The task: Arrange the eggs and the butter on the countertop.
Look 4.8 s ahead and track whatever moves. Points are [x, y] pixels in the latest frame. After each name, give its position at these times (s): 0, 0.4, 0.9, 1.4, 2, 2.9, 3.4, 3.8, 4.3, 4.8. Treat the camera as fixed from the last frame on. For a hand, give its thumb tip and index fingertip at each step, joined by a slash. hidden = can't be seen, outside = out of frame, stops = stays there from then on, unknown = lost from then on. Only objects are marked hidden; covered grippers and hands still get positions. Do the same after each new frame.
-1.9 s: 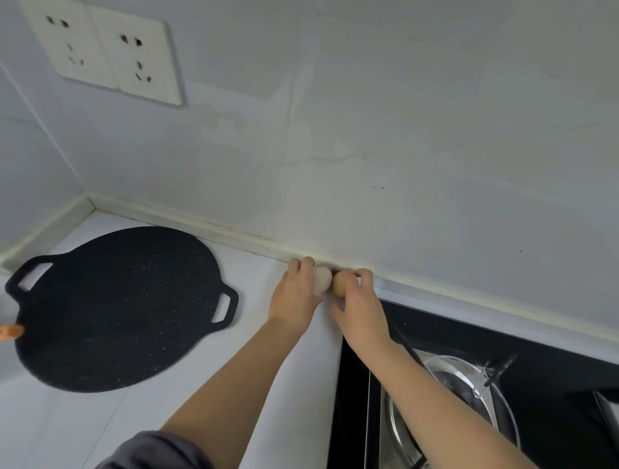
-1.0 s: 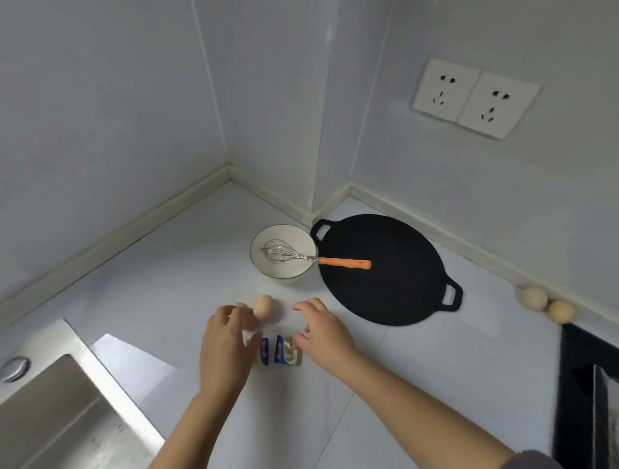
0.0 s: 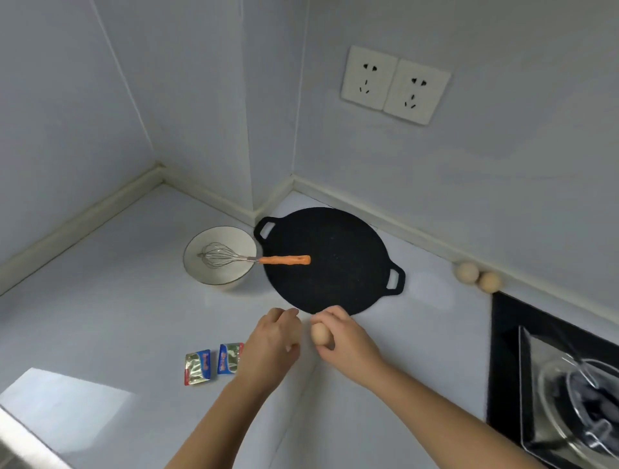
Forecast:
darker brown egg: [292, 332] [414, 307] [430, 272] [435, 263] [444, 257] stops
light brown egg: [321, 334] [441, 315] [448, 280] [452, 269] [458, 266] stops
blue and gold butter packet: [198, 367] [198, 367] hidden hidden hidden hidden hidden [201, 364] [238, 352] [418, 344]
blue and gold butter packet: [230, 358] [230, 358] [230, 358] [230, 358] [230, 358] [230, 358] [230, 358] [235, 358] [272, 348] [452, 348]
left hand: [295, 341]/[297, 311] [414, 314]/[420, 290] [421, 293]/[427, 276] [425, 281]/[433, 268] [436, 279]/[447, 264] [415, 284]/[413, 262] [242, 353]/[241, 331] [214, 388]/[210, 351] [247, 376]/[244, 347] [410, 348]/[415, 328]
right hand: [318, 342]/[310, 322] [442, 321]/[435, 301] [451, 303]/[451, 284] [453, 282]/[456, 272] [452, 273]/[458, 266] [433, 300]/[438, 279] [290, 332]/[285, 313] [230, 372]/[225, 338] [270, 358]/[266, 330] [443, 354]/[442, 329]

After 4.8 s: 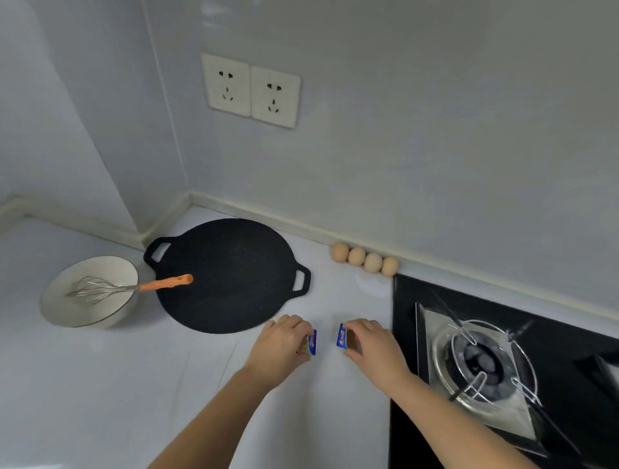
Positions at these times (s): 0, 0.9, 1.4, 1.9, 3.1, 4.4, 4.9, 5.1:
blue and gold butter packet: [309, 342] [351, 288] [356, 281] stops
blue and gold butter packet: [346, 337] [367, 293] [368, 285] [368, 284] stops
white bowl with dark rim: [90, 292] [90, 292] [90, 292] [90, 292] [90, 292] [333, 321] [349, 344] [350, 350]
wire whisk with orange handle: [133, 287] [133, 287] [133, 287] [133, 287] [133, 287] [371, 333] [385, 354] [386, 357]
left hand: [309, 347]/[313, 326] [335, 323]/[346, 296] [333, 320]/[348, 291] [339, 309]/[349, 283] [61, 324]/[45, 319] [308, 343]/[312, 313] [330, 369]/[332, 341] [332, 374]/[330, 346]
right hand: [341, 346]/[340, 321] [370, 327]/[366, 300] [373, 318]/[370, 293] [376, 316]/[370, 297] [134, 297]/[149, 288] [373, 327]/[367, 321] [393, 352]/[383, 344] [394, 354]/[384, 347]

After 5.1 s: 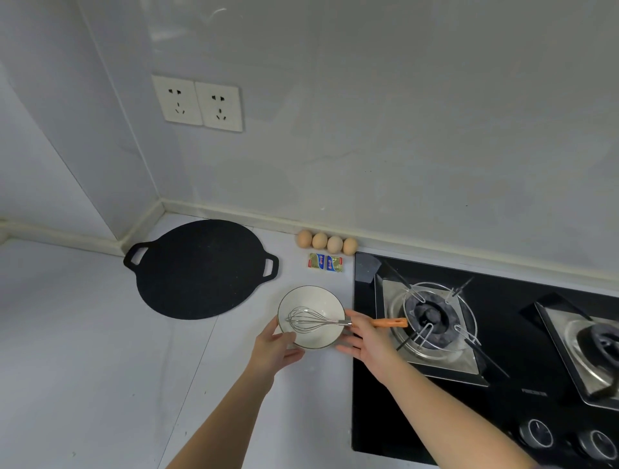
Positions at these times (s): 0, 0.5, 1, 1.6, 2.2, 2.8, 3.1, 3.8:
blue and gold butter packet: [335, 263] [335, 263] [335, 263] [332, 263] [328, 269] [329, 275] [329, 273] [336, 271]
left hand: [295, 337]/[293, 316] [296, 331]/[288, 320] [286, 287]/[282, 275] [313, 265]/[315, 257] [312, 267]/[312, 262] [309, 274]/[310, 265] [311, 274]/[313, 261] [293, 291]/[294, 282]
right hand: [346, 315]/[339, 311] [346, 317]/[343, 314] [351, 325]/[345, 328] [338, 268]/[332, 264] [333, 273]/[334, 269] [333, 280]/[331, 271] [333, 277]/[332, 268] [332, 290]/[326, 298]

